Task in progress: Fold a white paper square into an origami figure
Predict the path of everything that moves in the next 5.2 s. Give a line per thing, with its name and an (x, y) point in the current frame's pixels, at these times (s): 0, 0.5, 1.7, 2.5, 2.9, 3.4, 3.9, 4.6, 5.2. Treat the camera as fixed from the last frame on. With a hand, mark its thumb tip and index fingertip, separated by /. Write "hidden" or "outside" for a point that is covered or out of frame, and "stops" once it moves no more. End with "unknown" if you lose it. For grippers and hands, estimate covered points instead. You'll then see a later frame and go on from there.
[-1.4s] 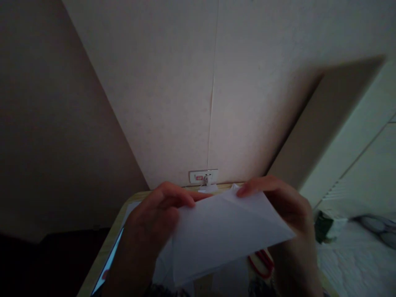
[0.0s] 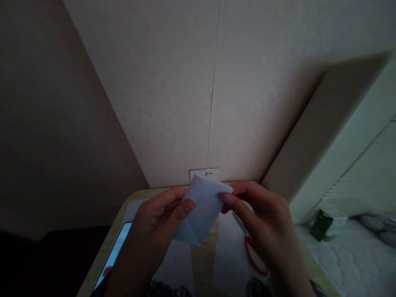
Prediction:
creased white origami paper: (202, 208) (202, 215) (214, 219) (208, 216) (206, 214) (209, 214) (207, 219) (210, 228) (208, 201)
right hand: (218, 194)/(220, 206) (215, 194)/(211, 179) (223, 203)/(223, 214) (233, 184)/(233, 199) (233, 185)/(238, 202) (233, 183)/(238, 201) (214, 207)/(212, 203) (209, 207)/(204, 206) (209, 199)/(193, 200)

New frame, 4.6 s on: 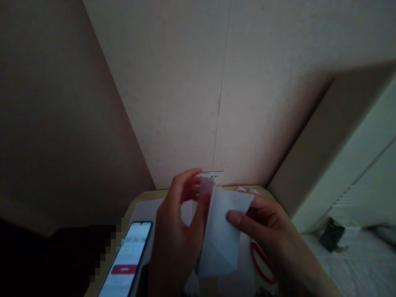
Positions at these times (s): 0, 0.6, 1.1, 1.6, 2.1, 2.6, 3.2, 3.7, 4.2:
creased white origami paper: (220, 229) (217, 204) (211, 211) (212, 218) (214, 226) (215, 228) (227, 233) (232, 235) (240, 227)
left hand: (207, 188)/(203, 175) (206, 185)/(223, 184) (196, 186)/(213, 190) (199, 191)/(217, 198) (206, 194)/(212, 197) (212, 201)/(214, 215) (221, 209)/(224, 226) (223, 212)/(226, 232) (206, 205)/(208, 236)
right hand: (219, 209)/(213, 208) (218, 201)/(203, 201) (223, 193)/(225, 193) (226, 194)/(231, 203) (228, 197)/(233, 209) (227, 200)/(232, 209) (232, 198)/(236, 212) (238, 195)/(235, 214) (257, 187)/(251, 203)

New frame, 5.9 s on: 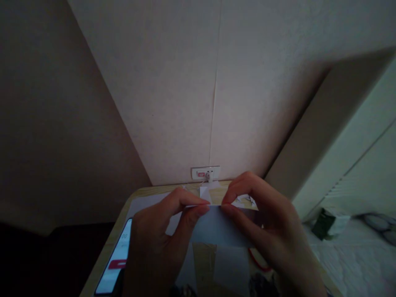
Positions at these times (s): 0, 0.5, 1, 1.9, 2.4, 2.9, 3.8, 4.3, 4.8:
creased white origami paper: (217, 226) (222, 227) (217, 206) (218, 212) (219, 198) (217, 201) (198, 212) (209, 200) (205, 195)
left hand: (202, 199)/(206, 215) (206, 177)/(206, 183) (187, 194)/(196, 201) (184, 200)/(192, 210) (171, 196)/(177, 187) (195, 216)/(182, 171) (175, 192)/(178, 201) (193, 190)/(185, 188) (191, 191)/(176, 182)
right hand: (220, 200)/(227, 213) (230, 203)/(241, 219) (248, 188)/(254, 202) (240, 192)/(248, 208) (256, 177)/(259, 191) (246, 178)/(249, 188) (233, 196)/(219, 199) (230, 188)/(231, 198) (222, 193)/(229, 196)

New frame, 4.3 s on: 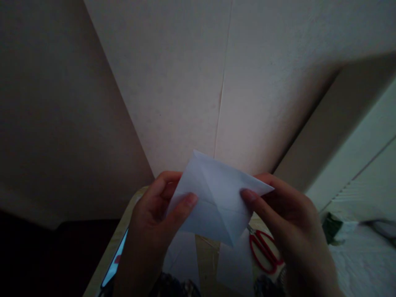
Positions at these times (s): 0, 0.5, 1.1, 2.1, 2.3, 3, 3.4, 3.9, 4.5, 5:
creased white origami paper: (217, 199) (213, 194) (202, 208) (200, 219) (211, 230) (226, 217) (228, 214) (226, 213) (222, 215) (216, 225)
left hand: (201, 188)/(193, 186) (199, 190)/(185, 181) (199, 187)/(187, 189) (208, 187)/(202, 190) (213, 195)/(205, 189) (204, 192)/(206, 182) (206, 193)/(213, 187) (206, 198)/(215, 185) (210, 197)/(214, 188) (204, 199)/(208, 211)
right hand: (237, 188)/(238, 198) (230, 192)/(236, 196) (210, 208)/(209, 183) (212, 204)/(210, 192) (212, 206)/(208, 193) (226, 190)/(214, 196) (227, 190)/(215, 192) (229, 188)/(224, 206) (220, 195)/(219, 214) (216, 202)/(217, 216)

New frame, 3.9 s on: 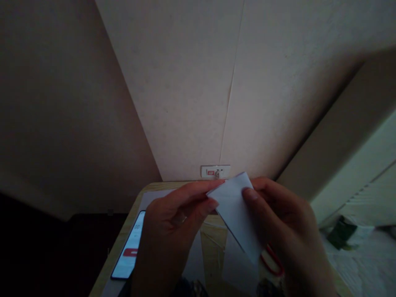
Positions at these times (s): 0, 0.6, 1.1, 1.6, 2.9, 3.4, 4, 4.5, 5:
creased white origami paper: (238, 214) (232, 215) (226, 226) (220, 205) (283, 204) (231, 205) (238, 200) (227, 210) (233, 212)
left hand: (215, 197)/(227, 185) (219, 196)/(224, 187) (213, 198)/(219, 210) (194, 190)/(197, 206) (174, 194)/(179, 204) (231, 216)/(232, 181) (218, 195)/(220, 172) (200, 189)/(210, 182) (211, 195)/(214, 185)
right hand: (240, 188)/(234, 206) (230, 194)/(228, 214) (226, 201)/(227, 216) (251, 191)/(254, 204) (307, 187)/(309, 205) (252, 181)/(248, 188) (240, 193)/(236, 177) (253, 186)/(247, 181) (258, 181)/(262, 166)

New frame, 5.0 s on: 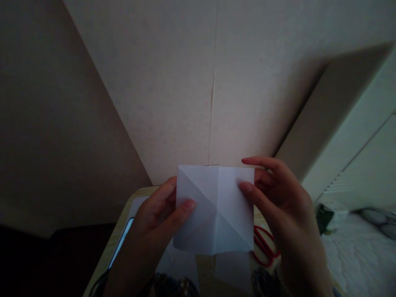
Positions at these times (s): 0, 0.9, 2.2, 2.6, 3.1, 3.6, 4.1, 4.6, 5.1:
creased white origami paper: (216, 210) (218, 213) (215, 205) (217, 198) (222, 189) (210, 188) (220, 198) (225, 218) (211, 233)
left hand: (195, 196)/(198, 186) (192, 195)/(200, 185) (190, 187)/(197, 182) (188, 186)/(194, 178) (196, 190)/(191, 173) (171, 179)/(155, 167) (193, 195)/(186, 169) (207, 210)/(209, 209) (200, 205)/(195, 222)
right hand: (239, 179)/(241, 164) (239, 177)/(254, 168) (265, 192)/(212, 177) (230, 186)/(216, 187) (240, 181)/(218, 183) (252, 178)/(243, 181) (247, 177)/(237, 184) (246, 175)/(234, 180) (217, 197)/(213, 175)

